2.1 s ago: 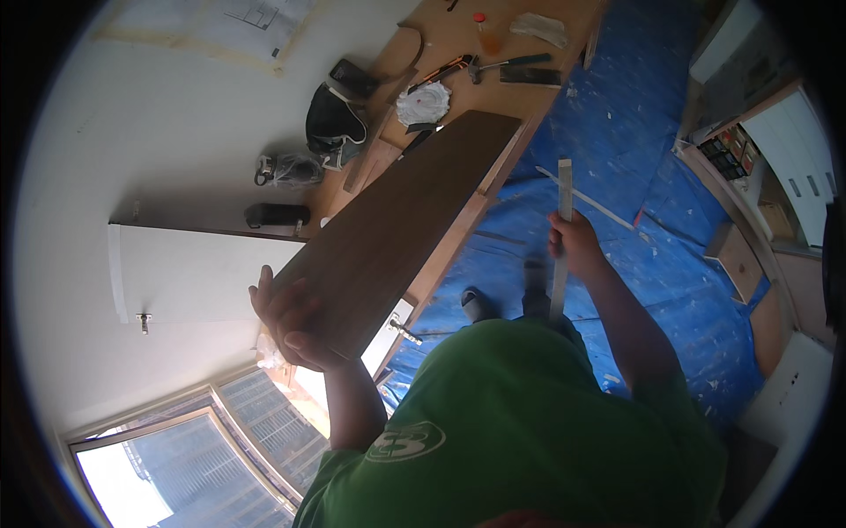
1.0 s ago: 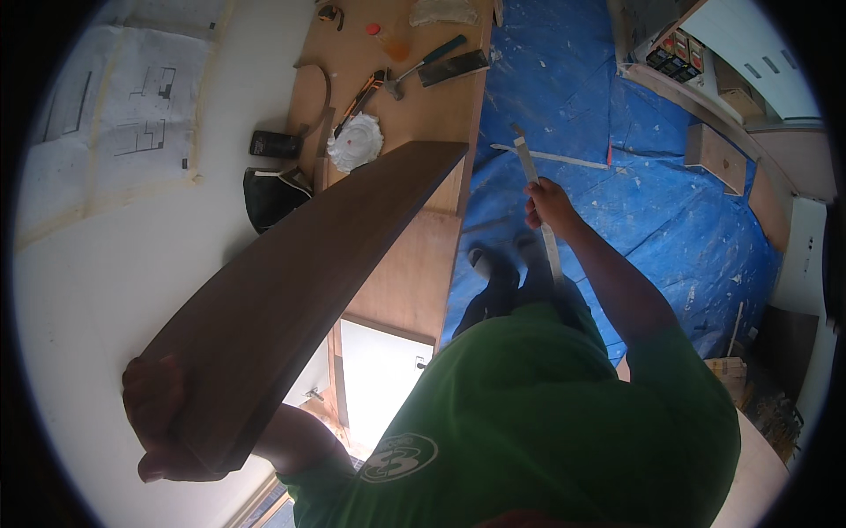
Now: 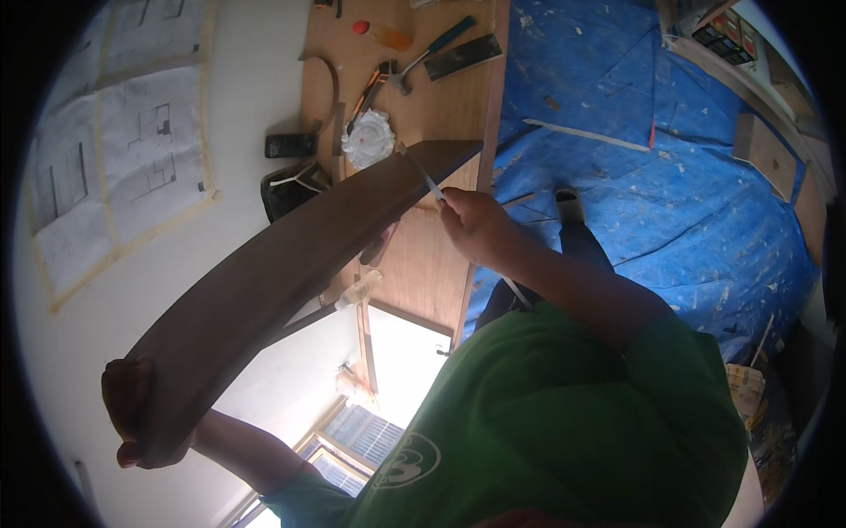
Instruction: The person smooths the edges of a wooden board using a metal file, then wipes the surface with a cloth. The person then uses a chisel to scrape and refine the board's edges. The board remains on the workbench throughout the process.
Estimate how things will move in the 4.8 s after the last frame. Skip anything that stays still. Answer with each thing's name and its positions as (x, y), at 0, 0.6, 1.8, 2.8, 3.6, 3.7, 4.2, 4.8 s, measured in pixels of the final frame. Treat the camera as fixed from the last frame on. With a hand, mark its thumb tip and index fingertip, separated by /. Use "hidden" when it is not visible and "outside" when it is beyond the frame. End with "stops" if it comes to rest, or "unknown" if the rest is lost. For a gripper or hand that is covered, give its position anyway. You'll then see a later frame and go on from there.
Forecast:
dark brown wooden board: (311, 244) (305, 263) (306, 285) (374, 317) (447, 271) (447, 269) (447, 267) (453, 261)
steel ruler: (463, 222) (502, 216) (459, 217) (493, 233) (511, 237) (511, 235) (495, 260) (510, 237)
left hand: (127, 460)/(136, 380) (141, 469)/(143, 385) (175, 483)/(171, 408) (310, 454)/(297, 437) (405, 356)/(407, 353) (407, 349)/(413, 348) (411, 347)/(421, 346) (422, 327)/(436, 341)
right hand: (441, 210)/(447, 216) (462, 176)/(465, 181) (445, 219)/(421, 198) (454, 191)/(468, 200) (488, 195)/(497, 198) (488, 191)/(497, 193) (479, 228)/(492, 232) (489, 203)/(500, 207)

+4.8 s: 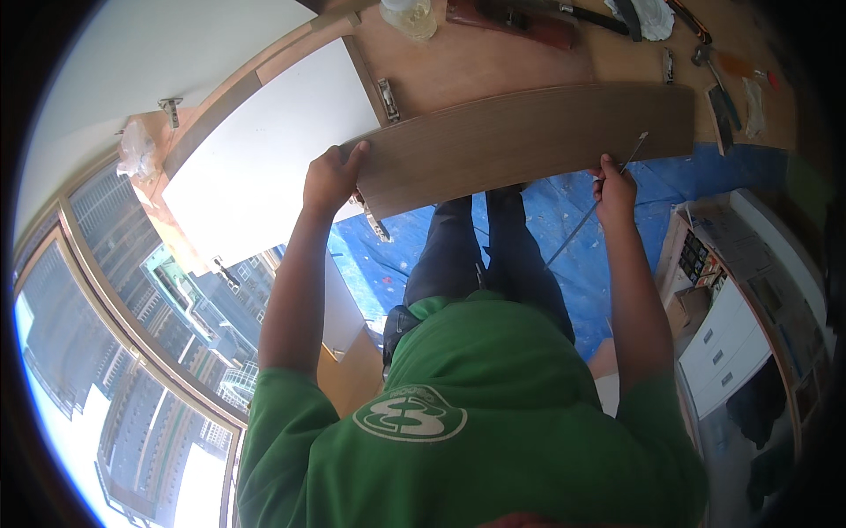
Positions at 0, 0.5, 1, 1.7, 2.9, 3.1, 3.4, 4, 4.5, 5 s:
dark brown wooden board: (522, 136) (539, 129) (547, 124) (568, 122) (572, 116) stops
steel ruler: (599, 201) (597, 200) (587, 209) (602, 237) (635, 59) stops
metal file with black handle: (562, 8) (562, 8) (562, 8) (562, 8) (562, 8) (562, 8) (562, 8) (653, 28) (679, 150) (621, 183)
dark sandpaper piece: (628, 16) (628, 16) (628, 16) (628, 16) (628, 16) (628, 16) outside outside outside hidden
left hand: (365, 142)/(348, 173) (371, 141)/(346, 155) (543, 137)/(545, 114) (578, 159)/(581, 106) (553, 154)/(560, 112) (552, 155)/(559, 114) (551, 152)/(556, 110) (552, 153)/(556, 111) (549, 159)/(552, 104) (562, 163)/(570, 102)
right hand: (604, 153)/(599, 163) (602, 149)/(601, 162) (575, 177)/(581, 184) (592, 228)/(587, 227) (640, 69)/(627, 49) (626, 47)/(617, 27) (570, 22)/(562, 2) (647, 58)/(652, 43) (632, 147)/(628, 158) (591, 154)/(590, 165)

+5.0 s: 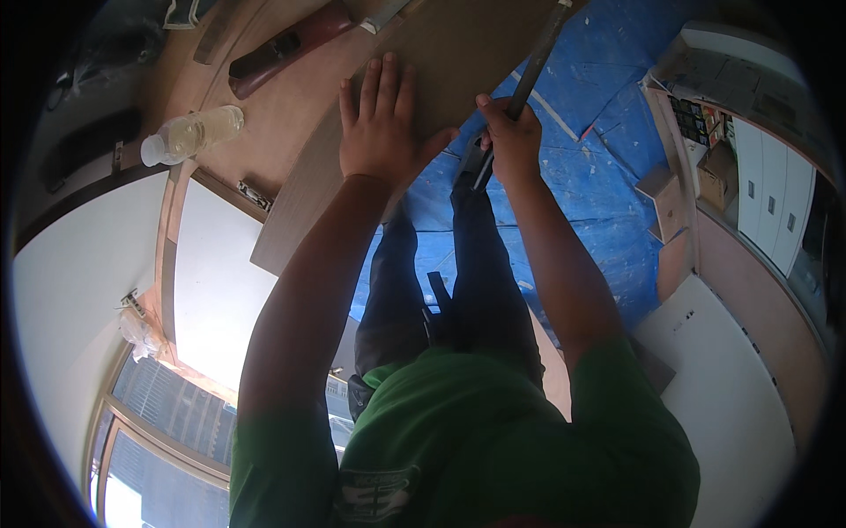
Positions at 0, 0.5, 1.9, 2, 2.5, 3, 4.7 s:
metal file with black handle: (516, 106) (517, 139) (466, 185) (472, 141) (472, 130) (473, 144) (467, 146)
left hand: (452, 131)/(408, 66) (430, 112)/(403, 63) (404, 104)/(400, 66) (404, 104)/(400, 66) (395, 105)/(394, 65) (396, 106)/(396, 64) unknown
right hand: (480, 97)/(491, 109) (497, 148)/(497, 148) (465, 210)/(474, 174) (467, 175)/(478, 134) (467, 161)/(477, 121) (472, 175)/(483, 134) (466, 157)/(479, 117)

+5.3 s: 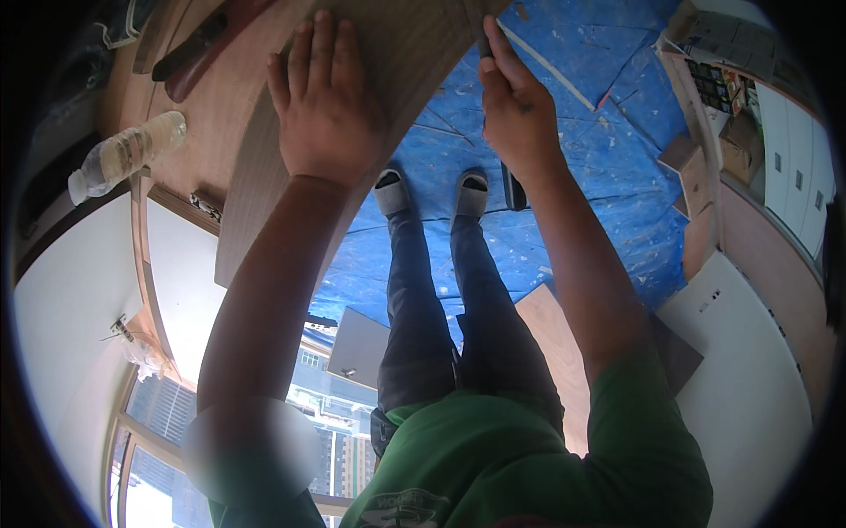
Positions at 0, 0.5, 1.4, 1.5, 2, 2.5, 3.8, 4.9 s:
metal file with black handle: (484, 40) (498, 36) (533, 219) (540, 207) (516, 130) (441, 210) (470, 96) (434, 149)
left hand: (360, 71)/(350, 21) (358, 72)/(348, 19) (422, 99)/(475, 45) (402, 137)/(448, 78) (363, 239)/(375, 193) (351, 209)/(324, 162) unknown
right hand: (479, 82)/(487, 40) (487, 70)/(492, 34) (526, 222)/(526, 198) (530, 214)/(530, 192) (507, 147)/(517, 103) (445, 223)/(437, 188) (462, 141)/(469, 97) (426, 195)/(432, 150)

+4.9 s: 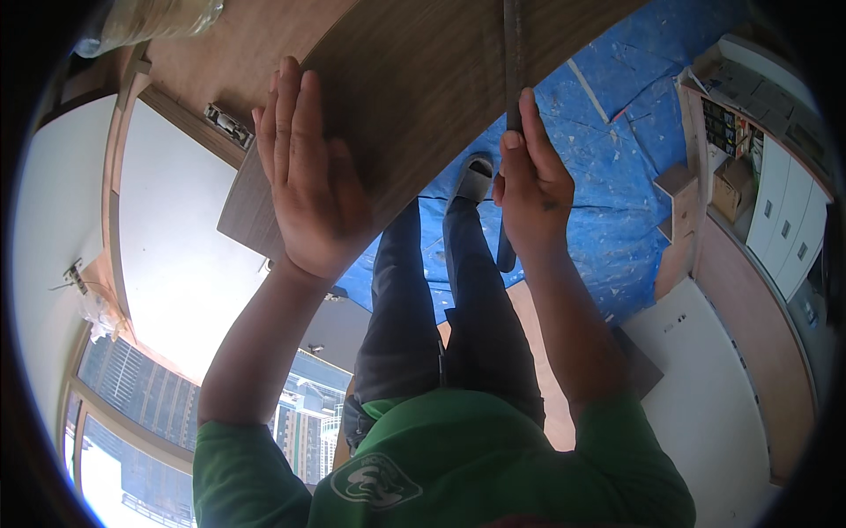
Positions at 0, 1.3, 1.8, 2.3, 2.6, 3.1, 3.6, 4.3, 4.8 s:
metal file with black handle: (513, 112) (416, 252) (523, 216) (458, 258) (454, 272) (402, 288) (379, 267) (379, 248) (380, 283)
left hand: (321, 141)/(308, 71) (281, 184)/(269, 141) (415, 208)/(368, 120) (357, 292)/(294, 198) (339, 289)/(287, 201) (281, 187)/(247, 147) (265, 167)/(246, 136) stops
right hand: (493, 159)/(507, 113) (429, 264)/(429, 224) (514, 237)/(530, 197) (452, 276)/(451, 263) (445, 287)/(446, 285) (400, 300)/(409, 304) (378, 283)/(390, 286) (374, 271)/(385, 281) (378, 287)/(387, 296)

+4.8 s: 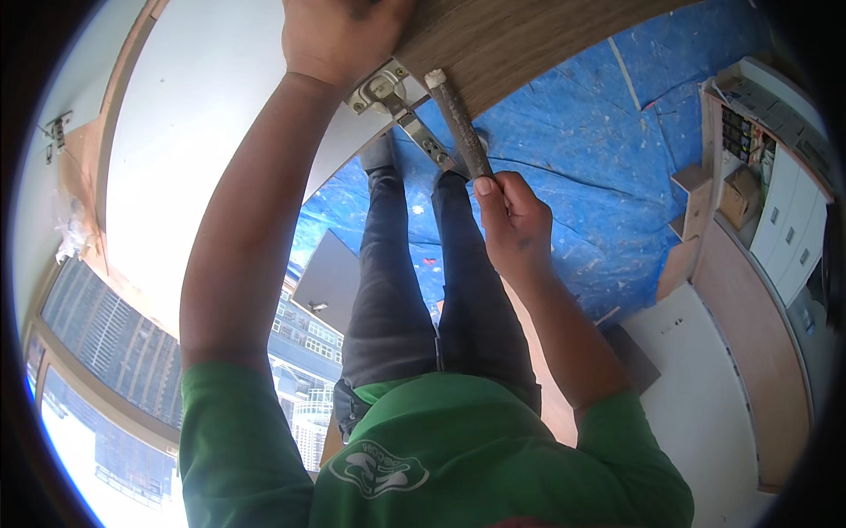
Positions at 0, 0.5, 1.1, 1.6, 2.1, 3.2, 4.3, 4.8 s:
dark brown wooden board: (542, 24) (542, 24) (542, 24) (542, 24) (526, 21) (520, 12) (626, 0) (626, 0)
metal file with black handle: (481, 169) (500, 130) (520, 105) (500, 135) (520, 113) (599, 38) (592, 83) (624, 45)
right hand: (481, 170)/(483, 189) (489, 154)/(492, 177) (512, 121)/(510, 151) (493, 150)/(495, 175) (519, 121)/(513, 147) (595, 51)/(578, 80) (573, 111)/(603, 63) (597, 75)/(621, 36)

